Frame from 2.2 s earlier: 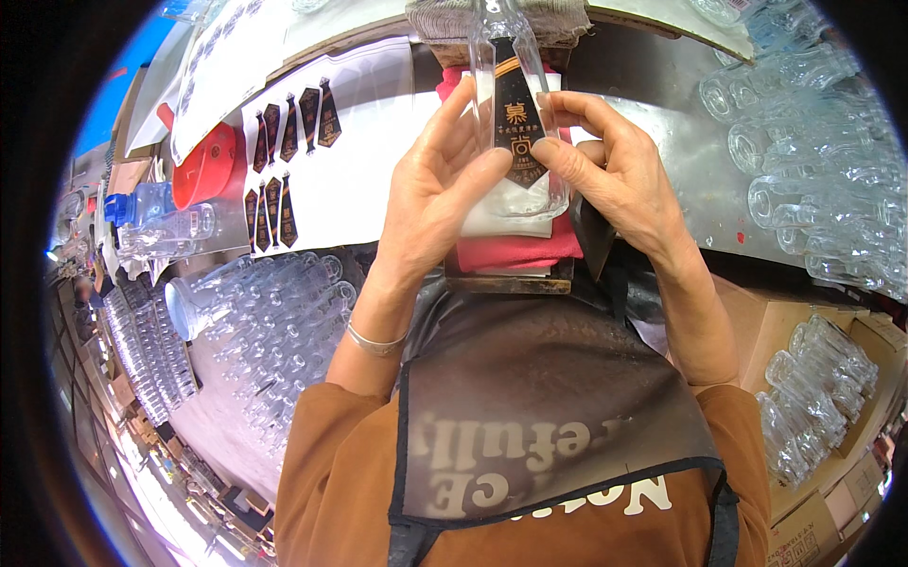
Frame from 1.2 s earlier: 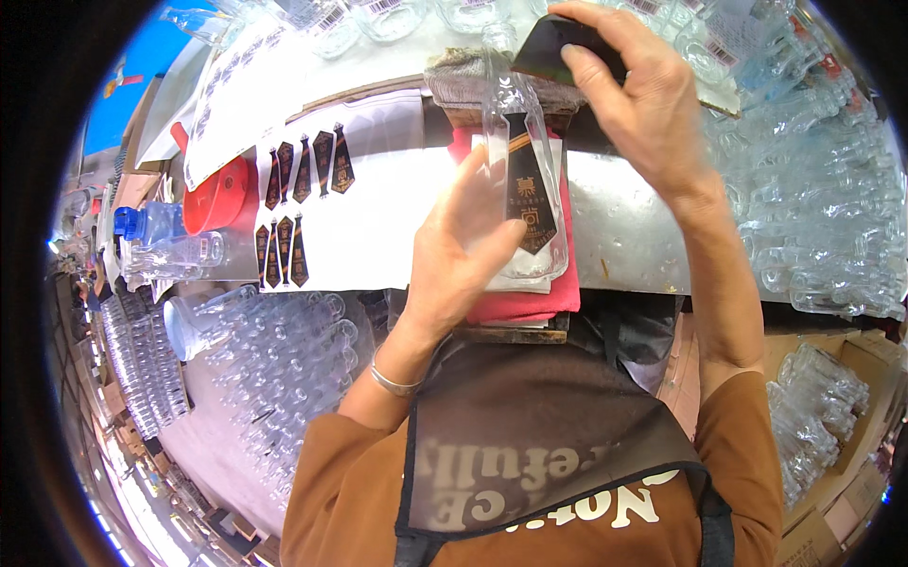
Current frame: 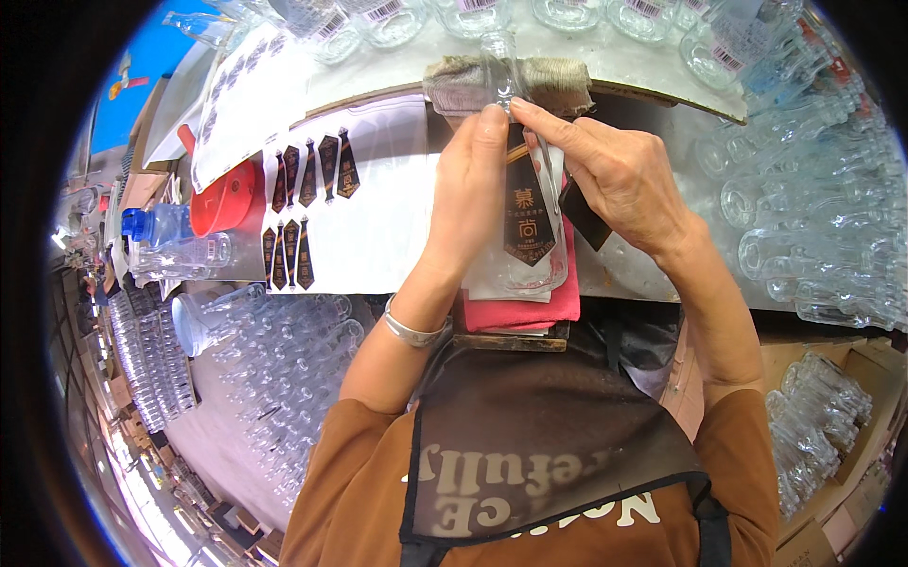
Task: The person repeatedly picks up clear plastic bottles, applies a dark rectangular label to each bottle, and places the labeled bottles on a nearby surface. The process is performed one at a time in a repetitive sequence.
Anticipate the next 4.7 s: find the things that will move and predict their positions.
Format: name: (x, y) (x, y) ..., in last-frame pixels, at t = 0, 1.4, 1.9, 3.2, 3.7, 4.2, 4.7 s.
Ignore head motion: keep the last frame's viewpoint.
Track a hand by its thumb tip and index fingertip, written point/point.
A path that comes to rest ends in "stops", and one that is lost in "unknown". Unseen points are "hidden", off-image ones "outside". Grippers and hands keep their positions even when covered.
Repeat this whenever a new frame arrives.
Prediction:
clear bottle: (525, 184) (518, 188) (505, 172) (527, 196) (512, 175) (525, 190) (524, 189)
black squeegee card: (585, 215) (555, 140) (495, 266) (543, 61) (492, 254) (546, 60) (531, 229)
left hand: (483, 106)/(522, 127) (482, 125)/(509, 127) (411, 134)/(460, 130) (517, 283)/(446, 183) (518, 286)/(452, 193) (520, 287)/(446, 189) (533, 278)/(459, 183)
right hand: (568, 150)/(521, 102) (584, 156)/(561, 128) (531, 237)/(491, 226) (539, 120)/(525, 87) (549, 234)/(533, 215) (529, 95)/(527, 57) (573, 233)/(557, 210)

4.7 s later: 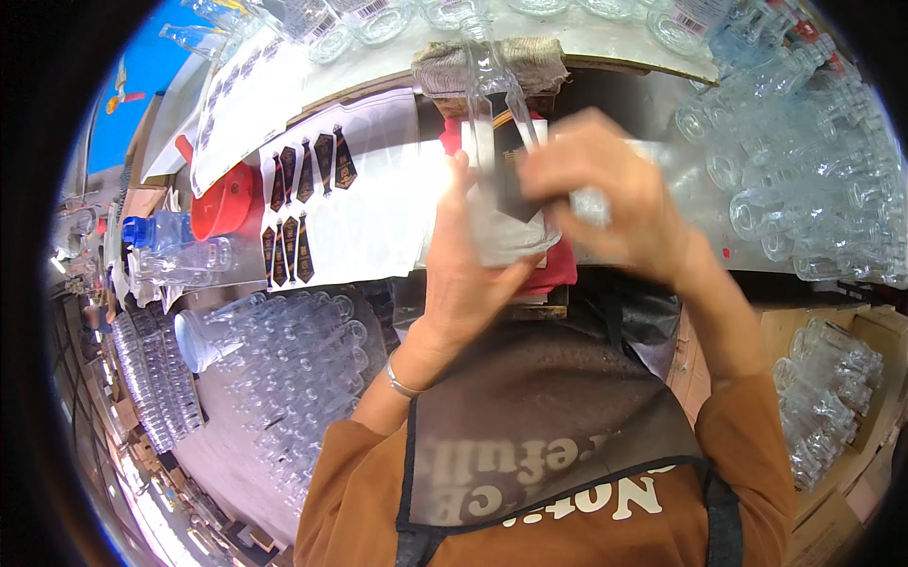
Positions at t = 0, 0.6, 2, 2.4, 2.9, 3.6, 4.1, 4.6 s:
black squeegee card: (516, 187) hidden hidden (575, 298) (593, 299) (580, 257) (595, 234) (562, 139)
barcode label: hidden hidden (274, 123) (399, 99) (504, 166) stops
left hand: (526, 249)/(446, 156) (528, 249)/(470, 167) (284, 143)/(267, 120) (419, 168)/(397, 105) (501, 192)/(501, 128) unknown
right hand: (557, 188)/(539, 166) (563, 219)/(557, 187) (562, 247)/(566, 167) (546, 244)/(548, 163) (551, 243)/(549, 163) (527, 179)/(532, 140) (573, 141)/(557, 133) (575, 128)/(569, 102)

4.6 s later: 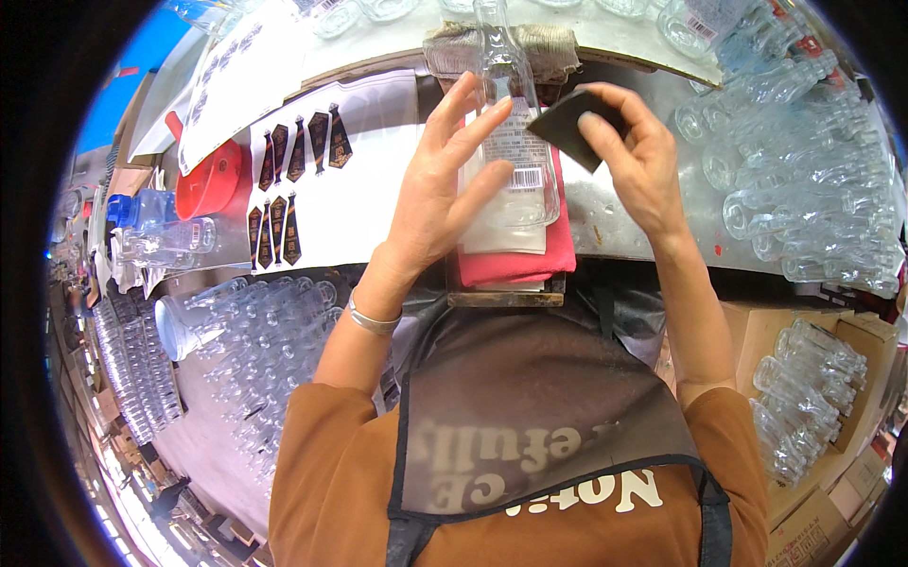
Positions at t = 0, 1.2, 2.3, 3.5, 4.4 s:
clear bottle: (514, 130) (523, 117) (520, 129) (283, 47) (310, 8)
black squeegee card: (570, 128) (470, 208) (559, 27) (727, 241) (833, 268)
barcode label: (516, 150) (529, 134) (525, 152) (303, 70) (333, 26)
left hand: (508, 170)/(513, 105) (522, 233)/(424, 130) (514, 235)/(430, 135) (222, 8)/outside outside/(215, 1)
right hand: (585, 118)/(579, 93) (522, 173)/(495, 156) (542, 75)/(535, 50) (734, 163)/(709, 157) (875, 226)/(880, 212)

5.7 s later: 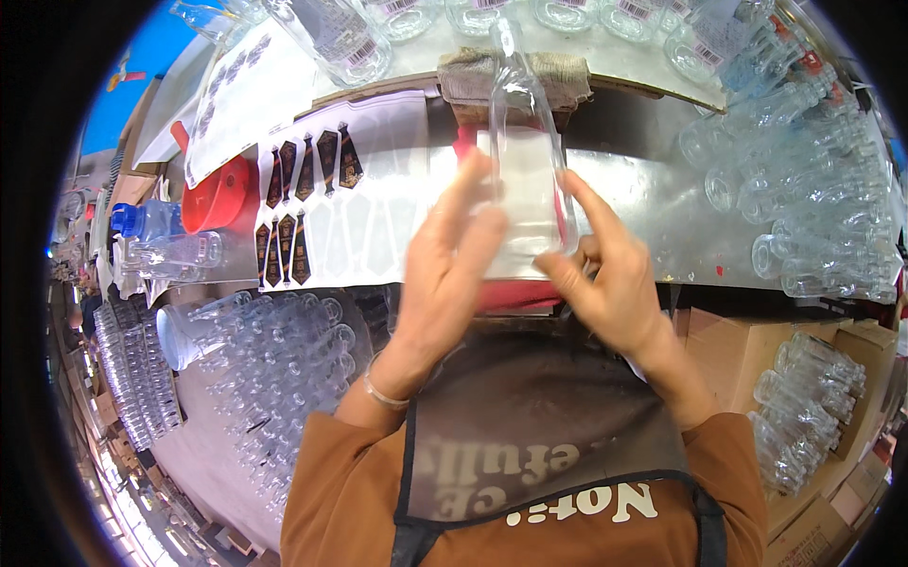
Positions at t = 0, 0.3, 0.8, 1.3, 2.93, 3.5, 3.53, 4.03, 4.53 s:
black squeegee card: hidden hidden (611, 295) (622, 288) (595, 198) (581, 202) (581, 202) (597, 232) (595, 294)
black tie-shaped label: (349, 159) (349, 159) (349, 159) (385, 229) (537, 180) (533, 180) (533, 180) (532, 179) (526, 176)
left hand: (492, 207)/(478, 151) (517, 218)/(486, 158) (428, 177)/(389, 141) (400, 286)/(395, 251) (535, 185)/(515, 107) (527, 180)/(517, 110) (527, 180)/(517, 110) (512, 184)/(478, 121) (510, 207)/(486, 151)
right hand: (556, 240)/(565, 181) (547, 232)/(560, 177) (598, 217)/(598, 176) (615, 210)/(609, 184) (546, 101)/(543, 127) (535, 109)/(535, 117) (535, 109)/(536, 117) (556, 140)/(544, 136) (551, 209)/(551, 179)

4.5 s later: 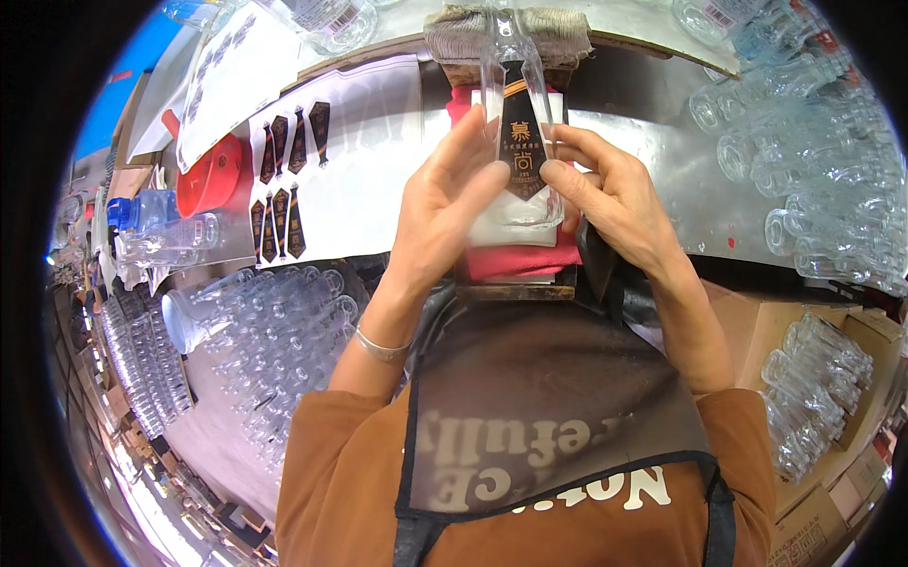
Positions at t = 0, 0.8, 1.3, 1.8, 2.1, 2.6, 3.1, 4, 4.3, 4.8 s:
black squeegee card: (597, 262) (596, 259) (546, 118) (499, 144) (496, 178) (554, 279) (602, 67) (583, 159) (610, 98) (549, 64)
black tie-shaped label: (521, 137) (522, 136) (523, 155) (524, 139) (533, 106) (521, 147) (521, 144) (523, 143) (526, 136) (530, 137)
left hand: (503, 170)/(478, 113) (506, 170)/(479, 111) (528, 190)/(461, 106) (533, 229)/(455, 117) (532, 232)/(471, 124) (517, 241)/(457, 132) (496, 53)/(496, 91) (487, 58)/(535, 82) (420, 83)/(451, 72) (531, 237)/(446, 125)
right hand: (547, 171)/(548, 140) (547, 170)/(548, 140) (554, 118)/(537, 82) (538, 160)/(500, 135) (549, 187)/(517, 168) (567, 266)/(546, 249) (625, 45)/(596, 21) (516, 63)/(527, 103) (638, 51)/(602, 48) (537, 66)/(514, 36)

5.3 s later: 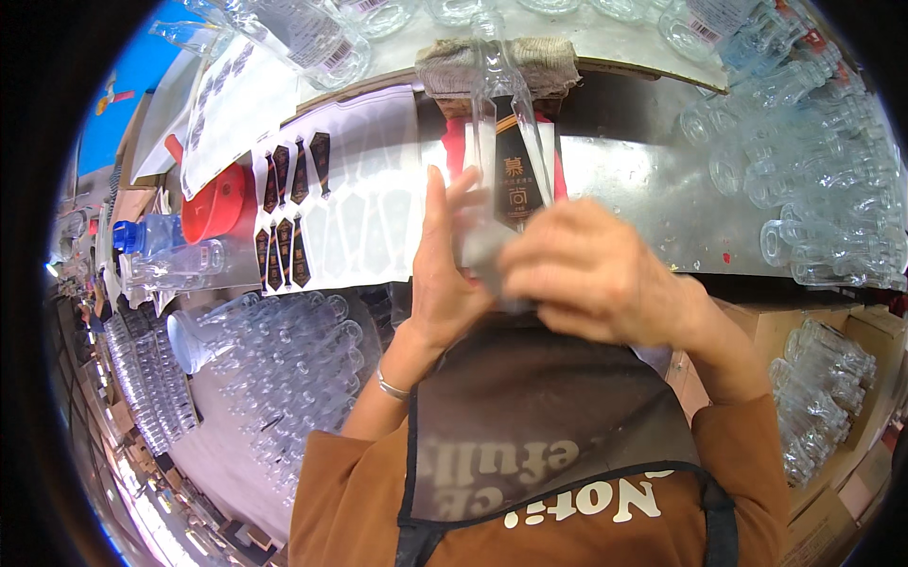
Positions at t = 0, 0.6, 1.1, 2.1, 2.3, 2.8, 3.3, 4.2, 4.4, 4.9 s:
clear bottle: (511, 159) (513, 148) (526, 149) (515, 143) (515, 143) (515, 143) (515, 143) (510, 148) (511, 146) (509, 154)
black squeegee card: (494, 262) (521, 95) (643, 243) (645, 270) (635, 277) (640, 276) hidden hidden hidden hidden
black tie-shaped label: (515, 173) (516, 166) (513, 152) (514, 150) (514, 150) (514, 150) (514, 150) (511, 158) (513, 161) (511, 166)
barcode label: hidden hidden hidden (287, 30) (287, 30) (287, 30) (287, 30) (256, 77) (268, 79) (297, 103)
left hand: (520, 262)/(426, 164) (523, 259)/(435, 157) (546, 253)/(446, 135) (287, 91)/(278, 89) (287, 65)/(284, 51) (250, 109)/(237, 103) (221, 179)/(223, 186) (296, 102)/(258, 85) (317, 103)/(282, 83) (302, 118)/(300, 108)
right hand: (540, 288)/(517, 279) (530, 89)/(516, 64) (639, 151)/(601, 197) (633, 195)/(637, 172) (615, 200)/(619, 176) (630, 208)/(632, 184) (627, 208)/(629, 183) (573, 265)/(587, 187) (568, 259)/(580, 188) (557, 246)/(561, 185)

